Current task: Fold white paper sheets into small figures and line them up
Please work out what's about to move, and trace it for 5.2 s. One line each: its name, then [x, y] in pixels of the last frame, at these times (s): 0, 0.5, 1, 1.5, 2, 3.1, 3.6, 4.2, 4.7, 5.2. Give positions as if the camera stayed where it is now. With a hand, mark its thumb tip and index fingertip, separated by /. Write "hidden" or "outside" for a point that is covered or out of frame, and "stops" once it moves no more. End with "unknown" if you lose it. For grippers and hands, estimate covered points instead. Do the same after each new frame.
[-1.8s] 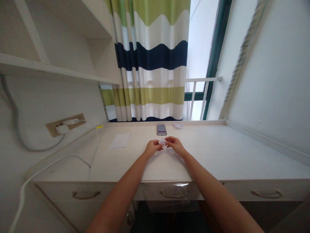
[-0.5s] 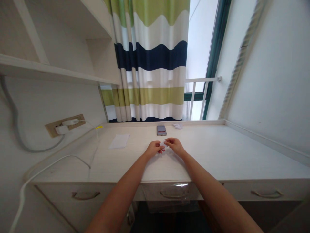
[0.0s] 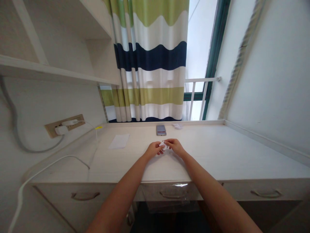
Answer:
left hand: [166, 146]/[164, 147] [163, 144]/[162, 146] [162, 143]/[162, 146] [159, 139]/[160, 142] [157, 138]/[157, 138] [161, 141]/[160, 140] [162, 143]/[162, 141] [162, 145]/[162, 143] [162, 143]/[161, 141] [162, 142]/[161, 142]
right hand: [164, 142]/[162, 143] [163, 145]/[164, 145] [163, 145]/[165, 147] [164, 143]/[165, 144] [167, 138]/[169, 139] [168, 137]/[170, 138] [164, 143]/[165, 140] [163, 145]/[163, 144] [164, 143]/[165, 139] [165, 143]/[165, 138]

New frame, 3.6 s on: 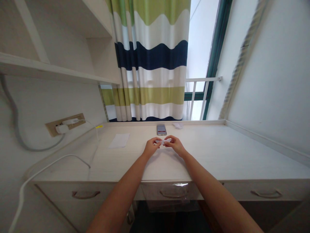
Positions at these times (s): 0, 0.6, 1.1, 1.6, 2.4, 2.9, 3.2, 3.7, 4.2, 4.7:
left hand: [162, 143]/[162, 141] [162, 145]/[163, 143] [162, 143]/[161, 141] [162, 142]/[162, 141] [160, 138]/[161, 140] [162, 140]/[161, 140] [158, 136]/[159, 138] [158, 136]/[158, 139] [155, 135]/[156, 136] [159, 138]/[160, 138]

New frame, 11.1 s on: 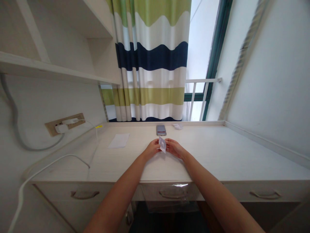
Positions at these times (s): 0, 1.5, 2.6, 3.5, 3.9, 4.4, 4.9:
white folded paper boat: [162, 144] [162, 143] [160, 141] [171, 133] [182, 129] stops
left hand: [164, 147]/[164, 142] [160, 143]/[162, 140] [156, 137]/[156, 139] [166, 131]/[165, 131] [178, 128]/[177, 128] stops
right hand: [165, 142]/[165, 142] [165, 142]/[165, 141] [165, 141]/[165, 140] [178, 132]/[177, 131] [187, 128]/[188, 128] stops

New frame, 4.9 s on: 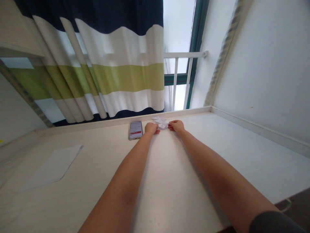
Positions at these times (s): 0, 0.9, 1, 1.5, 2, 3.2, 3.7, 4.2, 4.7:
flat white paper sheet: [55, 166] [55, 166] [55, 166] [55, 166] [55, 166] [61, 162] [59, 159] [79, 142] [132, 142]
left hand: [159, 125]/[158, 125] [157, 122]/[157, 125] [156, 122]/[157, 124] [143, 120]/[145, 122] [82, 126]/[87, 129] [54, 170]/[60, 163] [49, 169]/[51, 161] [73, 149]/[77, 150] [128, 150]/[129, 149]
right hand: [168, 124]/[169, 124] [169, 124]/[170, 123] [169, 124]/[170, 123] [165, 122]/[166, 122] [123, 124]/[124, 125] [64, 166]/[70, 160] [66, 160]/[75, 147] [88, 144]/[90, 145] [142, 147]/[145, 147]

